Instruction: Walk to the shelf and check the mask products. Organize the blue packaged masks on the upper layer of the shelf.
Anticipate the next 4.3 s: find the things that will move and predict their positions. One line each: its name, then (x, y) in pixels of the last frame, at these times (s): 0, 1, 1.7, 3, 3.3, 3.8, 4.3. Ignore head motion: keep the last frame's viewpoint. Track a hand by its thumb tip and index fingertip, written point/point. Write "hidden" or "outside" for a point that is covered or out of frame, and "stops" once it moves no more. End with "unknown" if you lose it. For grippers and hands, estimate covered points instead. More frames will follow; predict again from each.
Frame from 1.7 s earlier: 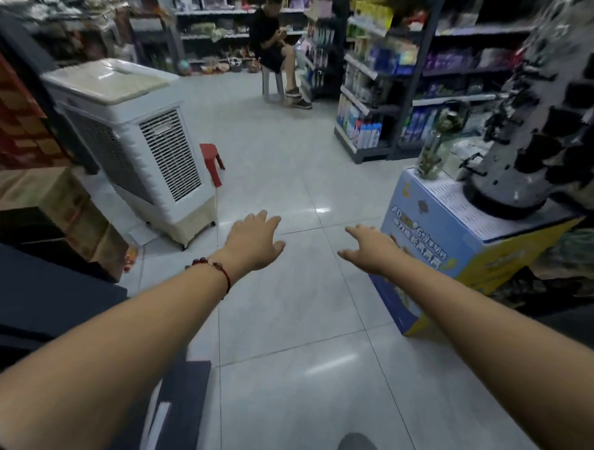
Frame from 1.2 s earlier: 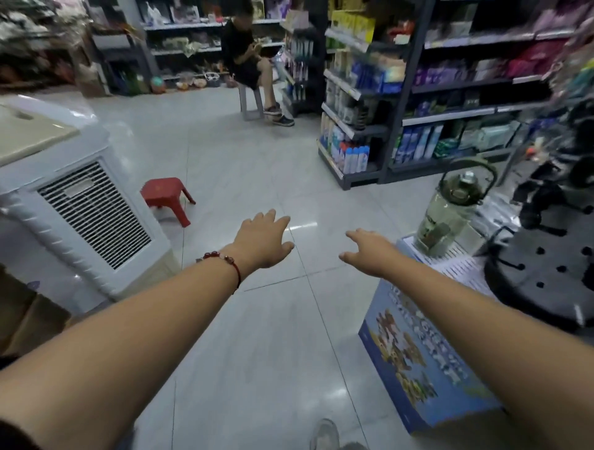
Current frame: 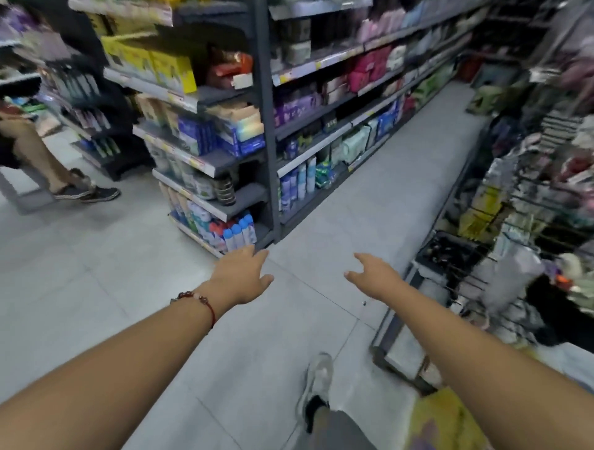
left hand: (273, 275)/(265, 249) (387, 110)/(385, 99) (485, 22)/(498, 8) outside outside outside outside
right hand: (343, 272)/(357, 252) (411, 109)/(423, 106) (490, 24)/(507, 17) outside outside outside outside

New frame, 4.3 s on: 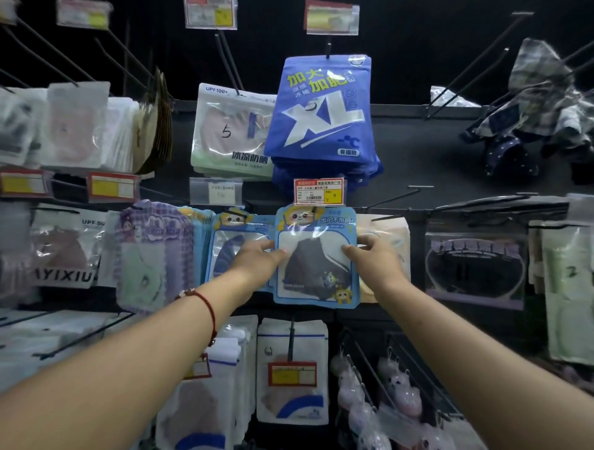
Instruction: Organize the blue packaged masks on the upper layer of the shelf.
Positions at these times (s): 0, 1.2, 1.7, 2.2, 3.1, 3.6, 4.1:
blue pack with dark gray mask: (316, 258) (326, 252) (332, 236) (312, 307) (204, 302) (207, 290) (215, 280)
second blue pack with dark mask: hidden (270, 272) (296, 265) (254, 337) (137, 312) (147, 296) (153, 285)
left hand: (287, 244)/(280, 237) (271, 246)/(276, 233) (280, 204)/(305, 218) (276, 261)/(280, 257) (178, 254)/(176, 225) (191, 240)/(182, 236) (176, 224)/(181, 231)
right hand: (345, 239)/(346, 238) (357, 237)/(356, 235) (364, 226)/(364, 224) (350, 276)/(353, 274) (214, 264)/(217, 248) (214, 249)/(212, 228) (223, 238)/(231, 223)

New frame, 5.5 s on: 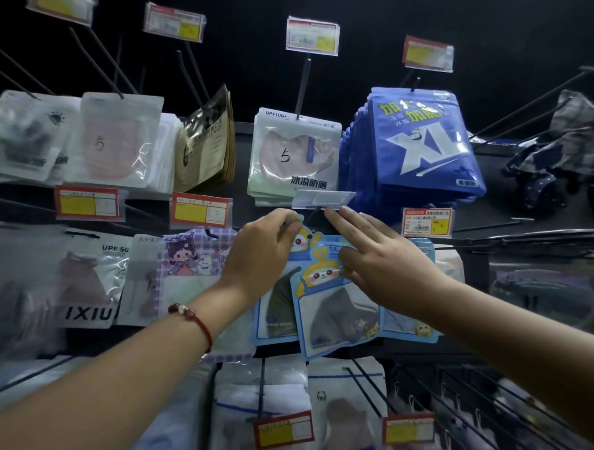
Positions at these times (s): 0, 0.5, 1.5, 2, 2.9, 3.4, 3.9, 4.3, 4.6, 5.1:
blue pack with dark gray mask: (336, 304) (333, 305) (309, 306) (309, 294) (304, 292) (310, 289) stops
blue pack with light blue mask marked 9: (408, 320) (408, 320) (408, 320) (408, 320) (408, 320) (408, 320) (408, 320) (408, 320) (428, 296) (461, 299)
clear plastic price tag holder: (322, 199) (319, 197) (319, 195) (322, 197) (323, 206) (318, 219) stops
left hand: (299, 221)/(298, 224) (301, 228)/(298, 226) (313, 254)/(318, 216) (295, 245)/(306, 219) (294, 244)/(305, 226) (312, 299)/(311, 265) (379, 332)/(367, 294) (380, 350)/(373, 299) (366, 345)/(371, 294) (399, 341)/(387, 295)
right hand: (344, 272)/(348, 265) (343, 272)/(348, 265) (329, 262)/(334, 254) (339, 267)/(331, 229) (338, 283)/(328, 246) (360, 328)/(357, 273) (415, 345)/(411, 289) (428, 311)/(435, 285) (421, 315)/(423, 305) (423, 301)/(418, 291)

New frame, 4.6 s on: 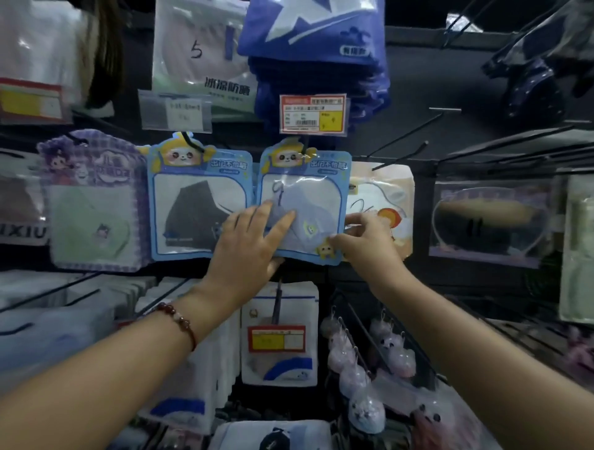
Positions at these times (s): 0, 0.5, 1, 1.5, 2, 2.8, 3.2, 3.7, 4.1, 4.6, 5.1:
blue pack with light blue mask marked 9: (303, 204) (310, 200) (314, 188) (311, 173) (298, 152) (193, 219) (132, 234) (104, 231) (129, 216) (180, 230) (192, 227)
blue pack with pale mask: hidden hidden hidden (244, 185) (257, 132) (172, 268) (121, 275) (107, 258) (105, 237) (124, 209) (159, 189)
clear plastic price tag holder: (175, 111) (175, 111) (175, 111) (175, 111) (175, 111) (175, 111) (175, 111) (175, 111) (175, 111) (192, 104) (194, 97)
left hand: (276, 265)/(282, 213) (292, 259)/(288, 211) (269, 197)/(265, 190) (270, 189)/(281, 182) (253, 130)/(290, 145) (208, 185)/(213, 171) (156, 199)/(160, 178) (137, 172)/(139, 159) (131, 173)/(110, 161) (140, 118)/(136, 117) (164, 109)/(156, 118)
right hand: (328, 235)/(335, 224) (314, 214)/(314, 205) (337, 202)/(329, 188) (354, 218)/(340, 201) (363, 196)/(345, 189) (265, 228)/(310, 183) (181, 185)/(200, 156) (157, 185)/(160, 172) (177, 171)/(184, 175) (216, 196)/(220, 188) (220, 188)/(222, 183)

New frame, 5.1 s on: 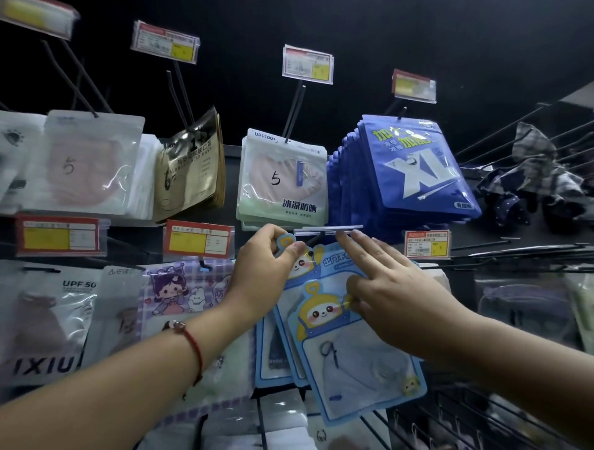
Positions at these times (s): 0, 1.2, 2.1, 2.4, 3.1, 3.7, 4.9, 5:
blue pack with light blue mask marked 9: (357, 353) (332, 327) (330, 323) (332, 326) (305, 316) stops
blue pack with pale mask: (292, 311) (276, 362) hidden hidden hidden hidden hidden hidden
blue pack with olive green mask: hidden hidden hidden hidden (388, 311) (388, 311) (376, 308) (380, 307)
clear plastic price tag holder: (328, 229) (323, 218) (326, 218) (327, 218) (324, 245) stops
left hand: (302, 239)/(291, 245) (320, 280)/(310, 235) (313, 260)/(305, 234) (315, 256)/(302, 229) (332, 409)/(308, 354) (411, 407)/(376, 353) (441, 400)/(412, 368) (441, 402)/(412, 371)
right hand: (352, 307)/(359, 303) (340, 286)/(345, 285) (344, 296)/(330, 242) (347, 300)/(329, 249) (380, 423)/(384, 363) (436, 408)/(431, 363) (411, 346)/(406, 346) (414, 341)/(411, 333)

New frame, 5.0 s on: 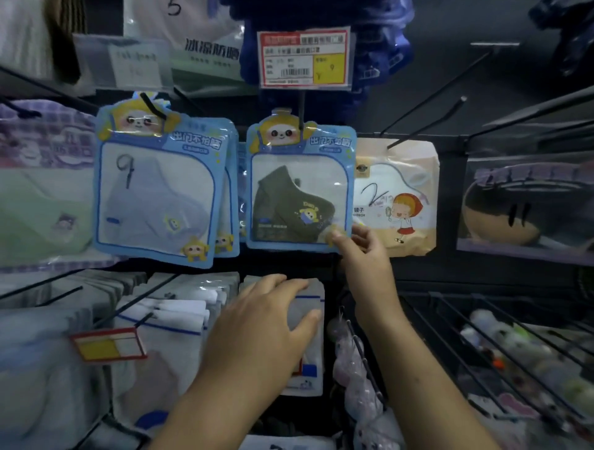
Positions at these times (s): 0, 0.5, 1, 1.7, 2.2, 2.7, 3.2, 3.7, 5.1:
blue pack with olive green mask: (301, 187) (294, 187) (309, 188) (315, 163) (225, 249) (119, 319) (52, 330) (128, 260) (166, 228)
second blue pack with olive green mask: hidden hidden hidden hidden (117, 243) (8, 335) outside outside (87, 163)
clear plastic price tag holder: (123, 64) (123, 64) (123, 64) (123, 64) (123, 64) (123, 64) (123, 64) (123, 64) (126, 39)
left hand: (319, 297)/(308, 261) (318, 300)/(310, 272) (310, 298)/(308, 278) (265, 178)/(285, 191) (177, 296)/(185, 287) (64, 233)/(84, 187) (16, 224)/(69, 206) (2, 142)/(10, 133) (96, 85)/(90, 82)
right hand: (334, 231)/(339, 223) (326, 233)/(326, 234) (349, 227)/(344, 226) (380, 201)/(381, 205) (257, 226)/(272, 203) (121, 277)/(159, 230) (71, 232)/(57, 197) (141, 181)/(143, 172) (191, 169)/(186, 153)

